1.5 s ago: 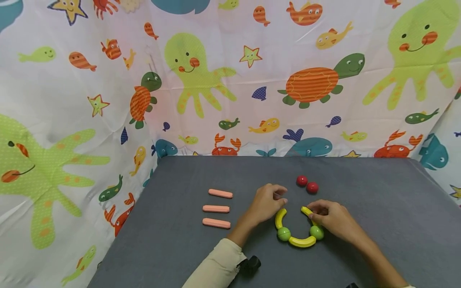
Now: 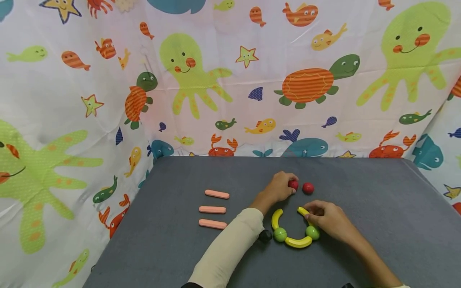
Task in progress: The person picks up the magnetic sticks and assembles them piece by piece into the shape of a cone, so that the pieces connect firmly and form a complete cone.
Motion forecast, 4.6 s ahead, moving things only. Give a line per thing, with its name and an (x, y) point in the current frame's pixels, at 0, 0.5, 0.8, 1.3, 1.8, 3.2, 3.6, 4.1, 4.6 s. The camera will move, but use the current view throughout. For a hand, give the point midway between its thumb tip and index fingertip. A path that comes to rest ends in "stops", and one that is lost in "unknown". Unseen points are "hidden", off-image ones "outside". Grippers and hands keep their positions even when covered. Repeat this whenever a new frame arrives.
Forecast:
red magnetic ball: (294, 185) (288, 185) (285, 189) (285, 199) (284, 204) (287, 209) stops
left hand: (298, 185) (294, 183) (291, 188) (288, 198) (287, 202) (291, 207) (291, 208) (285, 210) (283, 206)

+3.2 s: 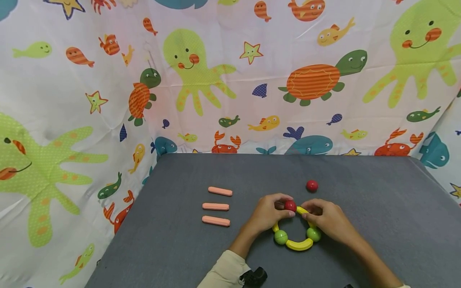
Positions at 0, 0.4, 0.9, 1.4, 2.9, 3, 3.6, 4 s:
ring of yellow curved sticks and green balls: (299, 246) (298, 246) (299, 246) (299, 245) (290, 241) (288, 238) (280, 216) (281, 212)
red magnetic ball: (290, 206) (290, 206) (291, 208) (292, 207) (304, 210) (305, 211) (313, 210) (315, 210)
left hand: (295, 205) (295, 205) (288, 208) (287, 204) (291, 202) (289, 201) (260, 201) (238, 203)

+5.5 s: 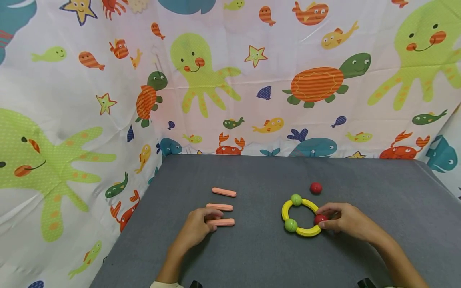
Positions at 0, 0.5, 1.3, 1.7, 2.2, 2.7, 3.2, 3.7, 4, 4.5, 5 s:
ring of yellow curved sticks and green balls: (285, 210) (285, 210) (285, 211) (285, 211) (285, 211) (286, 213) (286, 214) (286, 209) (289, 203) (288, 202) (287, 198)
red magnetic ball: (321, 220) (321, 220) (321, 220) (321, 220) (320, 220) (320, 220) (320, 221) (321, 219) (321, 220) (317, 225) (309, 227)
pink magnetic stick: (221, 222) (232, 209) (270, 197) (285, 191) (294, 187) (299, 187) (300, 189) (300, 188) (305, 186) stops
left hand: (223, 220) (233, 207) (272, 200) (286, 195) (297, 191) (301, 189) (300, 192) (274, 197) (251, 197) (220, 197) (220, 207)
right hand: (318, 218) (318, 218) (318, 218) (318, 218) (317, 218) (317, 219) (317, 219) (319, 219) (318, 219) (318, 223) (309, 225)

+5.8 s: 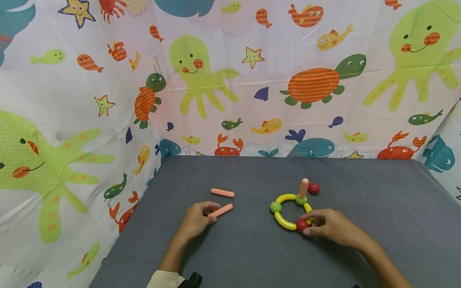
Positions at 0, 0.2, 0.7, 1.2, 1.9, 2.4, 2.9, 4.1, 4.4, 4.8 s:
ring of yellow curved sticks and green balls: (285, 198) (285, 198) (284, 197) (285, 197) (285, 198) (286, 197) (287, 197) (289, 198) (292, 199) (297, 203)
red magnetic ball: (303, 226) (303, 226) (303, 225) (302, 225) (302, 226) (302, 226) (302, 226) (302, 227) (297, 230) (288, 230)
pink magnetic stick: (304, 189) (304, 188) (304, 188) (304, 188) (304, 188) (304, 188) (304, 188) (305, 189) (309, 194) (313, 203)
pink magnetic stick: (221, 211) (222, 210) (233, 205) (244, 199) (267, 194) (277, 193) (277, 195) (278, 196) (279, 194) (283, 191)
left hand: (220, 211) (221, 209) (232, 205) (247, 202) (270, 197) (279, 195) (280, 196) (280, 205) (280, 203) (283, 200)

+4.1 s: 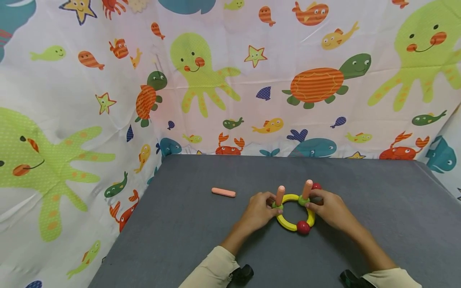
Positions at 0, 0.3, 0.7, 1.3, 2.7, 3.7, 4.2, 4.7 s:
ring of yellow curved sticks and green balls: (290, 198) (294, 199) (299, 203) (304, 206) stops
red magnetic ball: (303, 227) (299, 230) (289, 230) (281, 224) (275, 216) stops
pink magnetic stick: (307, 190) (311, 195) (315, 204) (315, 212) (309, 217) stops
pink magnetic stick: (279, 196) (281, 194) (285, 191) (293, 188) (299, 190) stops
left hand: (281, 205) (282, 203) (285, 200) (293, 197) (272, 191) (232, 183) (228, 190) (230, 194)
right hand: (305, 200) (308, 205) (310, 213) (310, 224) (305, 228) stops

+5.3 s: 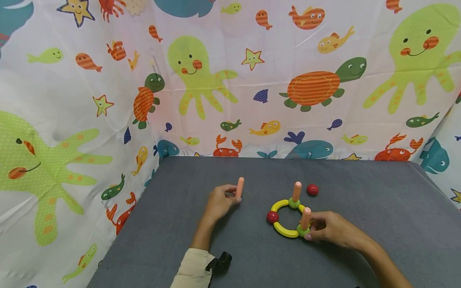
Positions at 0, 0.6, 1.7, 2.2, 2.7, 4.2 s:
pink magnetic stick: (239, 189) (263, 196) (276, 204) stops
left hand: (242, 192) (266, 201) (279, 208) stops
right hand: (303, 230) (302, 230) (302, 230) (308, 220) (313, 198) (312, 198)

